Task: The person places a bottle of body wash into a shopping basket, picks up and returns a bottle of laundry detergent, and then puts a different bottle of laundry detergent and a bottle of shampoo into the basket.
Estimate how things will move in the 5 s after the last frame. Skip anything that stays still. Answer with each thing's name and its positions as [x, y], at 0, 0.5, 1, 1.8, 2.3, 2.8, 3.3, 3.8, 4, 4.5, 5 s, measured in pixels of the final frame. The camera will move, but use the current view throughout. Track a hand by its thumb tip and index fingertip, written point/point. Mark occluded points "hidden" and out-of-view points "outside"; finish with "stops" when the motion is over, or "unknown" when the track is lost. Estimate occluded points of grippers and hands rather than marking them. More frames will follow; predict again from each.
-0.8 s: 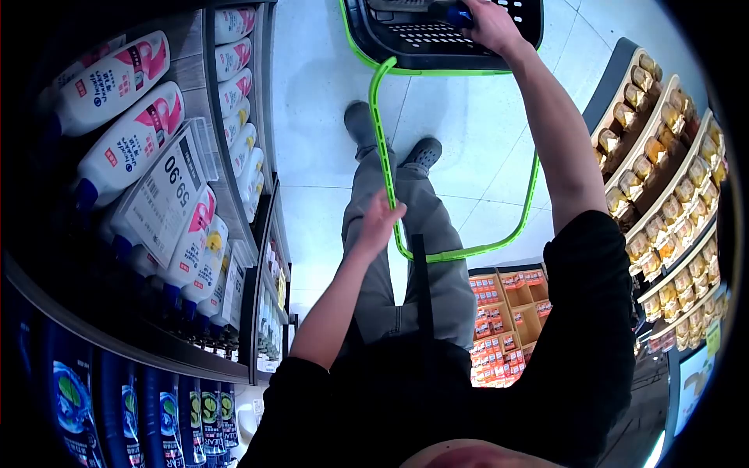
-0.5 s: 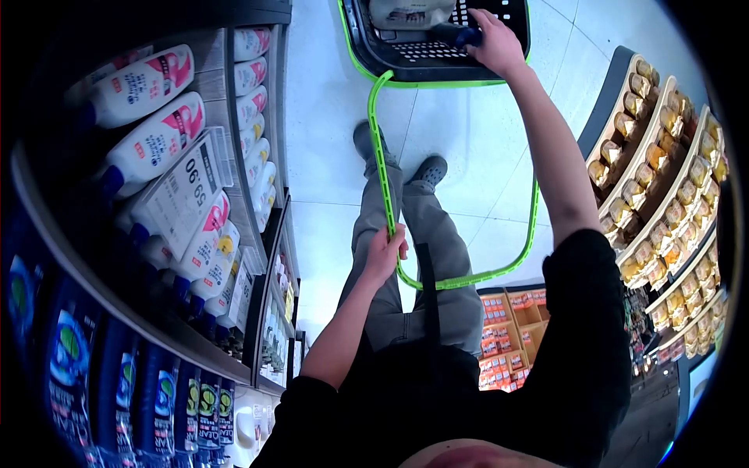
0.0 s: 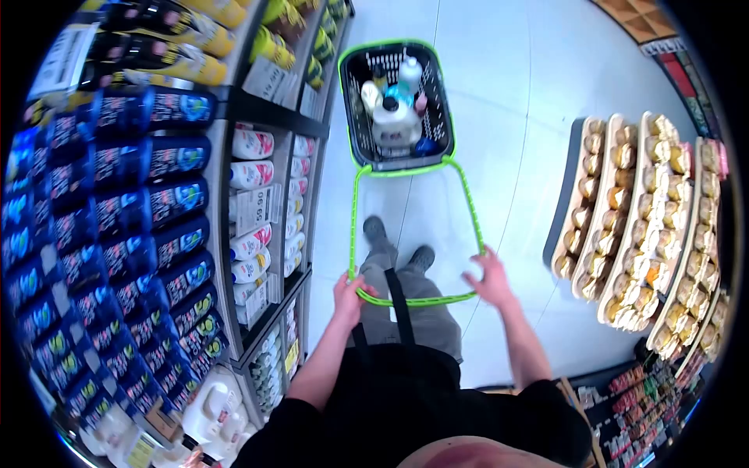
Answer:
black shopping basket with green handle: [396, 109] [399, 102] [358, 32] outside outside outside outside outside outside outside outside
left hand: [360, 276]/[360, 270] [330, 225]/[334, 232] [283, 119]/[289, 126] [331, 16]/[314, 18] outside outside outside outside outside outside outside
right hand: [466, 273]/[474, 259] [445, 283]/[460, 267] [395, 178]/[412, 174] [413, 18]/[424, 17] outside outside outside outside outside outside outside

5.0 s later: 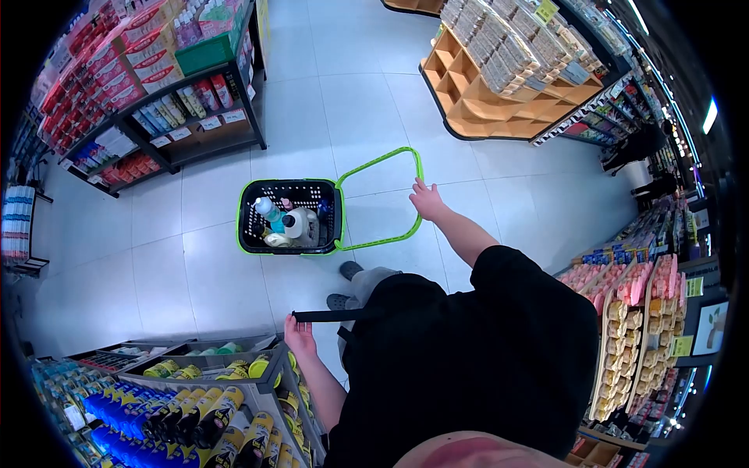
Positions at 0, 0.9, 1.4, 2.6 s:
black shopping basket with green handle: [290, 216] [272, 213] [279, 217] [279, 217]
yellow spray can with black cap: hidden hidden [239, 227] [253, 275]
left hand: [291, 319]/[289, 313] [260, 308]/[259, 312] [309, 326]/[314, 333] [324, 337]/[317, 346]
right hand: [420, 207]/[416, 200] [303, 214]/[311, 209] [249, 228]/[248, 217] [257, 273]/[240, 257]

